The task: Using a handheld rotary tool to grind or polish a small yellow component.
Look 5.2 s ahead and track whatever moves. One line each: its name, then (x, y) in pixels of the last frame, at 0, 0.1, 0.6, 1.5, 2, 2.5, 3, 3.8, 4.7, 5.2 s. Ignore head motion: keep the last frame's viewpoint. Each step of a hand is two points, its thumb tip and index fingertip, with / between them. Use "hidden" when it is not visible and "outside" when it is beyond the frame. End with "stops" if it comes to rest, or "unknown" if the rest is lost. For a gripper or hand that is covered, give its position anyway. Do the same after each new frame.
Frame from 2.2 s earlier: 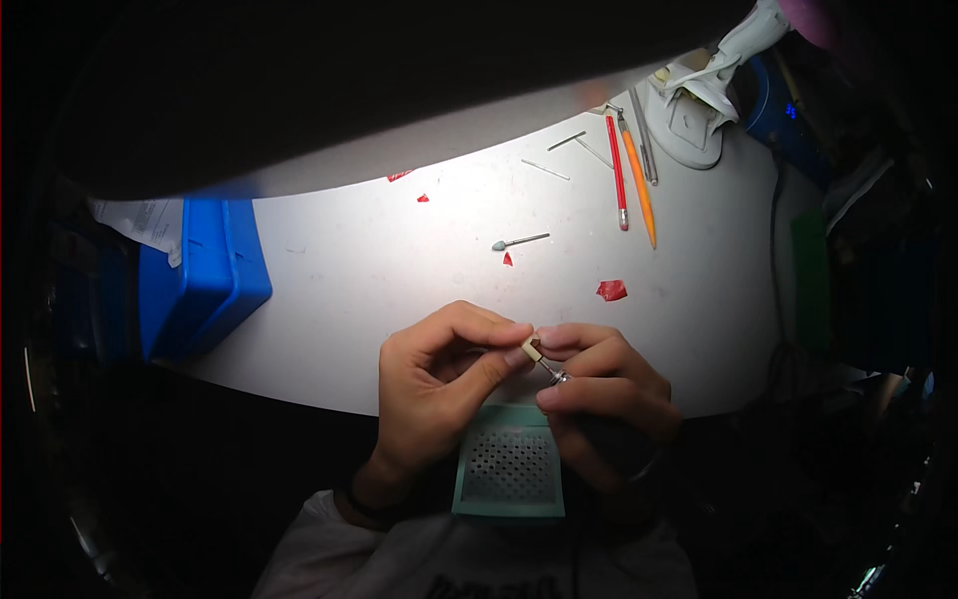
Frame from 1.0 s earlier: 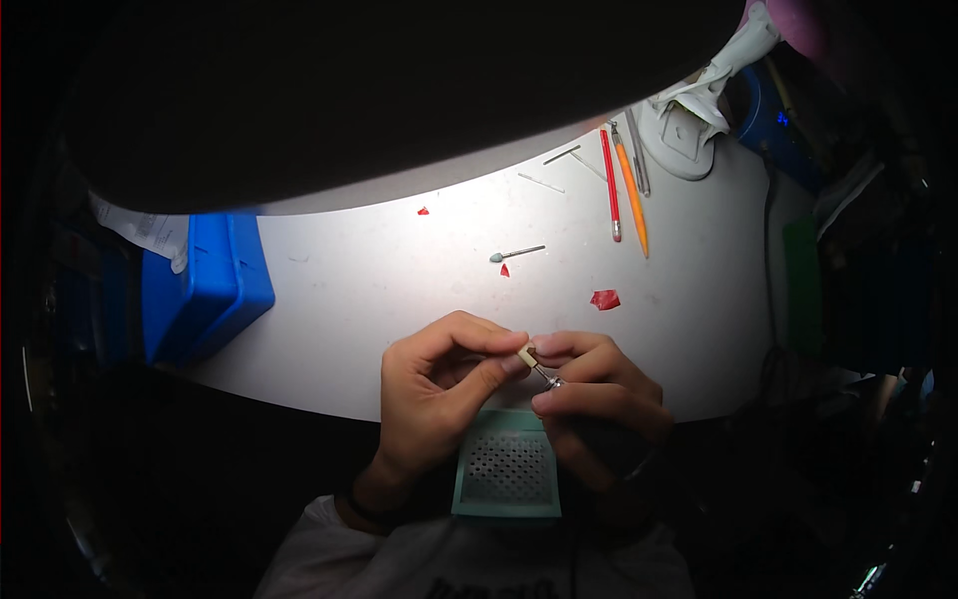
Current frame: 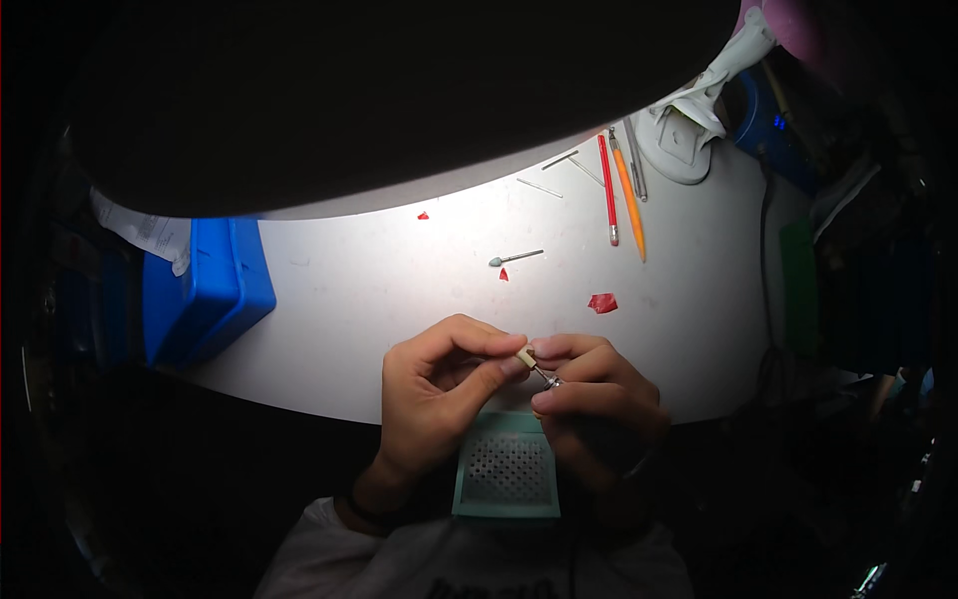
handheld rotary tool: (597, 433) (596, 435) (613, 403) (600, 412) (602, 413) (600, 412) (597, 442) stops
small ivory dental crown: (528, 352) (527, 354) (531, 360) (537, 373) (539, 371) (539, 374) (528, 362) stops
left hand: (509, 362)/(517, 344) (510, 361)/(517, 343) (518, 373)/(523, 350) (520, 385)/(524, 362) (521, 386)/(524, 361) (525, 384)/(534, 358) (515, 371)/(525, 349) stops
right hand: (542, 416)/(539, 398) (543, 416)/(539, 398) (553, 381)/(571, 358) (540, 392)/(554, 363) (542, 392)/(557, 366) (541, 391)/(555, 364) (545, 418)/(544, 410) stops

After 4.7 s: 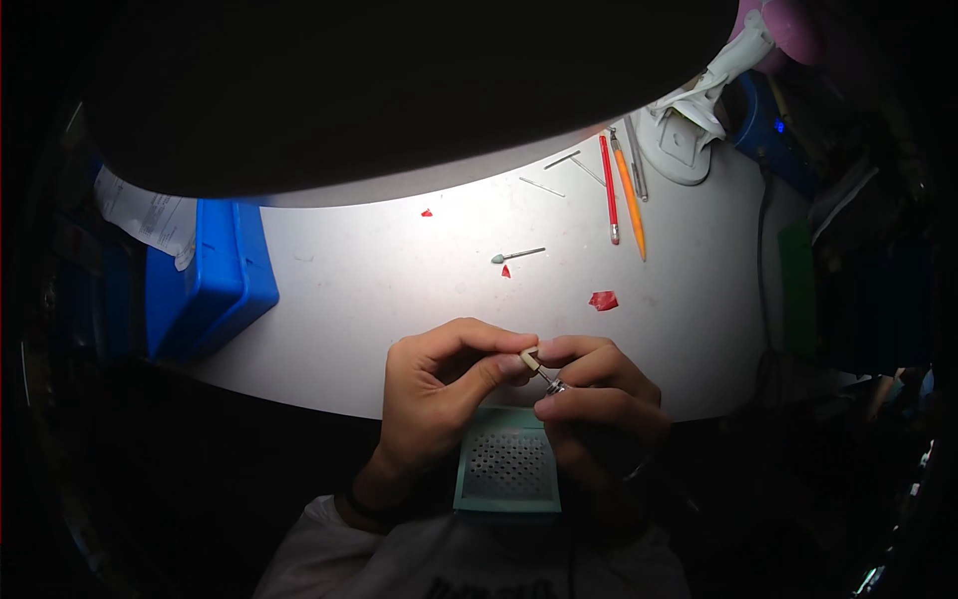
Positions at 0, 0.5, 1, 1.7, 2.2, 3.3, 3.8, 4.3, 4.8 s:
handheld rotary tool: (597, 437) (598, 436) (610, 403) (604, 407) (601, 405) (602, 405) (601, 404) (598, 438) (597, 438)
left hand: (517, 360)/(527, 344) (517, 360)/(527, 344) (522, 368)/(529, 344) (529, 382)/(533, 360) (524, 380)/(531, 358) (527, 371)/(531, 352) (527, 374)/(533, 349) (515, 365)/(520, 347) (517, 367)/(518, 349)
right hand: (543, 417)/(539, 405) (542, 417)/(542, 405) (550, 380)/(569, 352) (542, 384)/(559, 357) (541, 385)/(555, 359) (542, 388)/(557, 357) (541, 384)/(555, 357) (541, 415)/(548, 405) (541, 421)/(543, 406)

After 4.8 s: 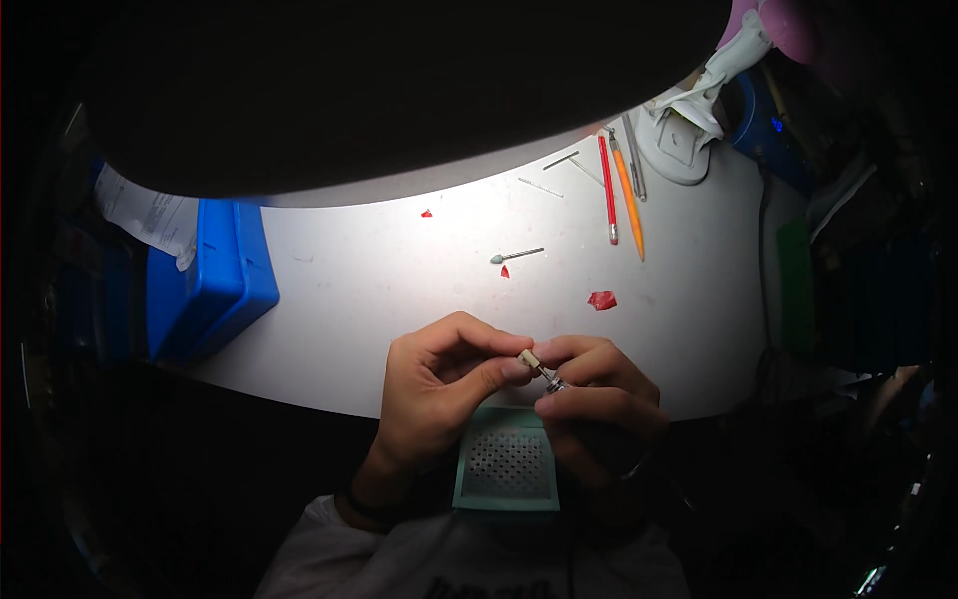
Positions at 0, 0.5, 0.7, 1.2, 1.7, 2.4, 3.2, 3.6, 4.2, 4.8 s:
handheld rotary tool: (596, 436) (594, 434) (595, 436) (594, 437) (594, 434) (594, 434) (598, 430) (600, 428) (605, 401) (603, 401)

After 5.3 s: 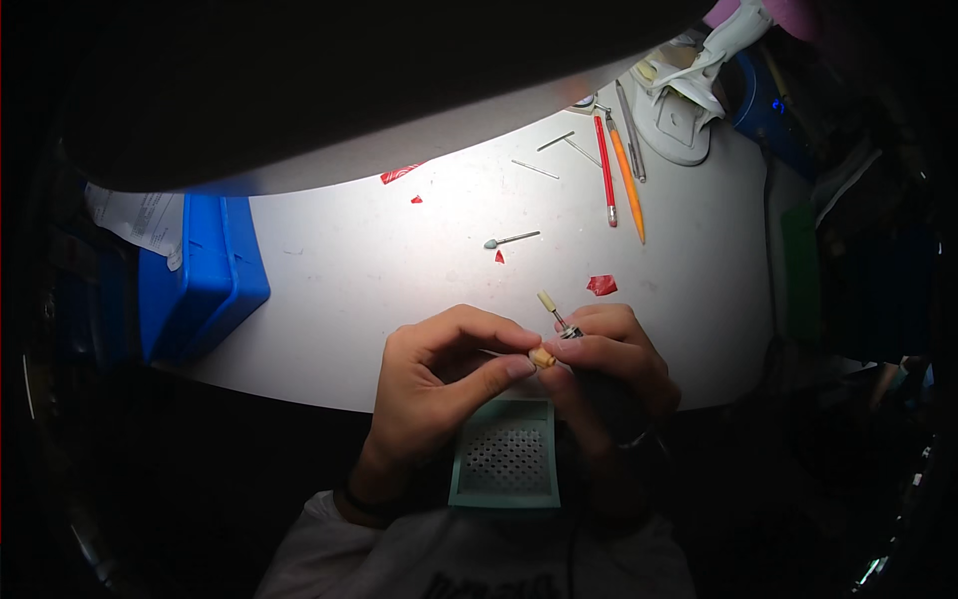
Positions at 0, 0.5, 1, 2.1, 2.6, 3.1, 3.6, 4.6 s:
handheld rotary tool: (605, 391) (603, 393) (603, 395) (595, 430) (594, 428) (595, 426) stops
small ivory dental crown: (537, 356) (535, 360) (536, 357) (525, 347) stops
small yellow tooth die: (546, 359) (544, 363) (543, 361) hidden hidden hidden (536, 395) hidden
right hand: (541, 373)/(557, 345) (537, 379)/(556, 348) (536, 376)/(553, 348) (533, 402)/(533, 395) (537, 404)/(535, 395) stops

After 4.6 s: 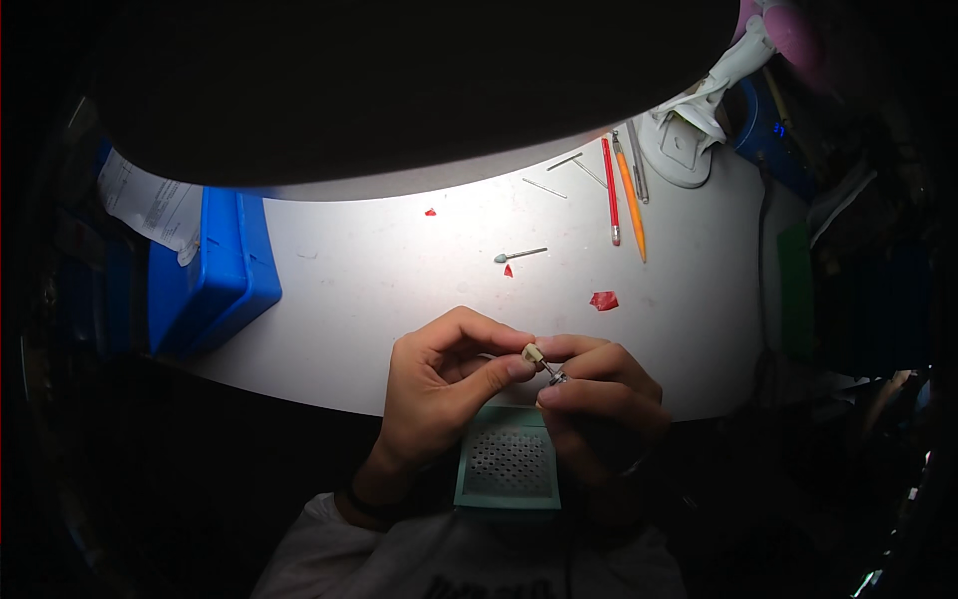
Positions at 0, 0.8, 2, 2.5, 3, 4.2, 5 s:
handheld rotary tool: (599, 428) (603, 427) (601, 431) (602, 431) (611, 426) (604, 404) (604, 434)
small ivory dental crown: (530, 352) (533, 350) (535, 353) (533, 355) (533, 355) (541, 368) (533, 355)
small yellow tooth die: hidden (546, 403) (543, 410) (542, 410) (552, 399) (550, 369) (545, 403)
right hand: (544, 409)/(543, 396) (544, 407)/(554, 395) (540, 416)/(546, 399) (543, 413)/(546, 399) (544, 403)/(557, 385) (544, 380)/(562, 356) (549, 405)/(557, 395)

